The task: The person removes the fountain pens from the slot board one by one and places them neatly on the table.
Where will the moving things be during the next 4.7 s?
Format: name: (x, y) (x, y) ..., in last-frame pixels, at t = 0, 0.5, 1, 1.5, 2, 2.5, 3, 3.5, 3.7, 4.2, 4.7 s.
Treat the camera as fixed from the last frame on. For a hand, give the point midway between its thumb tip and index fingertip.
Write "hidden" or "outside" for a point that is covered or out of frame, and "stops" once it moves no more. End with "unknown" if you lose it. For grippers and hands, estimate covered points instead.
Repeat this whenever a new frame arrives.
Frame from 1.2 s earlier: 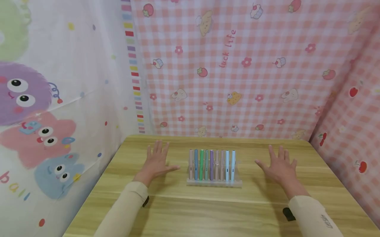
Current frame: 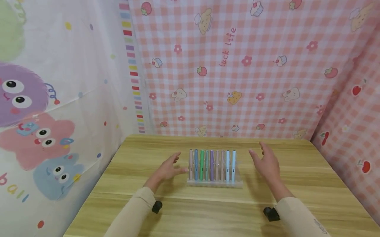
left hand: (183, 158) (187, 163) (187, 166) (188, 168) (188, 174) (187, 177) stops
right hand: (252, 144) (249, 149) (241, 155) (237, 159) (235, 161) (233, 163) (231, 164) (231, 164) (231, 164) (231, 162) (233, 158)

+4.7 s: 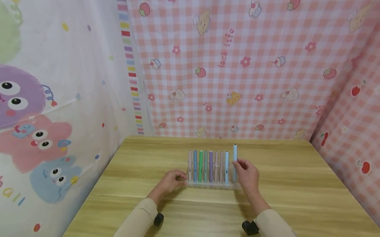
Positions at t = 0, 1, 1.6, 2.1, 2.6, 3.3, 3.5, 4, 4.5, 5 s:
light blue fountain pen: (235, 161) (259, 158) (263, 169) (260, 174) (264, 179) stops
right hand: (232, 159) (254, 156) (258, 167) (255, 172) (257, 176) (258, 174) (258, 170) (253, 158) (243, 156) (238, 159)

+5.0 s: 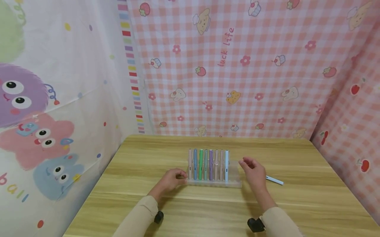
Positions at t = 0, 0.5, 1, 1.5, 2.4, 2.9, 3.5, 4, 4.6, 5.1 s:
light blue fountain pen: (227, 166) (227, 166) (227, 166) (226, 166) (227, 165) (227, 160) (238, 157) (248, 156) (259, 158) (265, 165)
right hand: (238, 158) (231, 165) (225, 166) (224, 166) (224, 165) (225, 159) (236, 156) (245, 155) (256, 157) (262, 163)

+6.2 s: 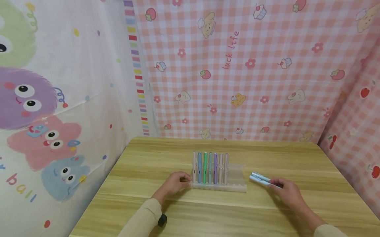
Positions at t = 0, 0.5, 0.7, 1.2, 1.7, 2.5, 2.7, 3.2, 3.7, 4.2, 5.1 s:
right hand: (264, 181) (264, 183) (263, 183) (266, 182) (265, 175) (235, 165) (229, 167) (225, 168) (223, 169) (224, 168) (225, 163)

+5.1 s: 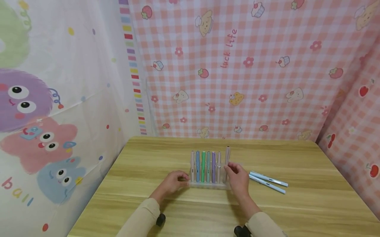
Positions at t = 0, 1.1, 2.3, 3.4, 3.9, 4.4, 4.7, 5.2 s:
dusty pink fountain pen: (227, 163) (231, 160) (242, 161) (267, 171) (267, 177) (266, 182) (266, 184) (266, 189)
right hand: (224, 163) (228, 159) (239, 160) (263, 169) (262, 175) (262, 178) (263, 183) (262, 187)

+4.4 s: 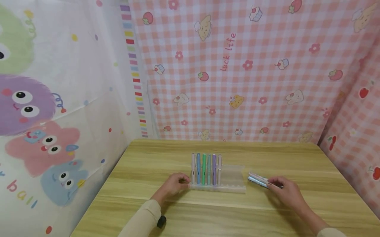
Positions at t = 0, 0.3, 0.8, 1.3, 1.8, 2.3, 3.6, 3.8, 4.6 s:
right hand: (263, 180) (264, 184) (263, 188) (264, 188) (266, 186) (268, 183) (237, 165) (232, 167) (218, 170)

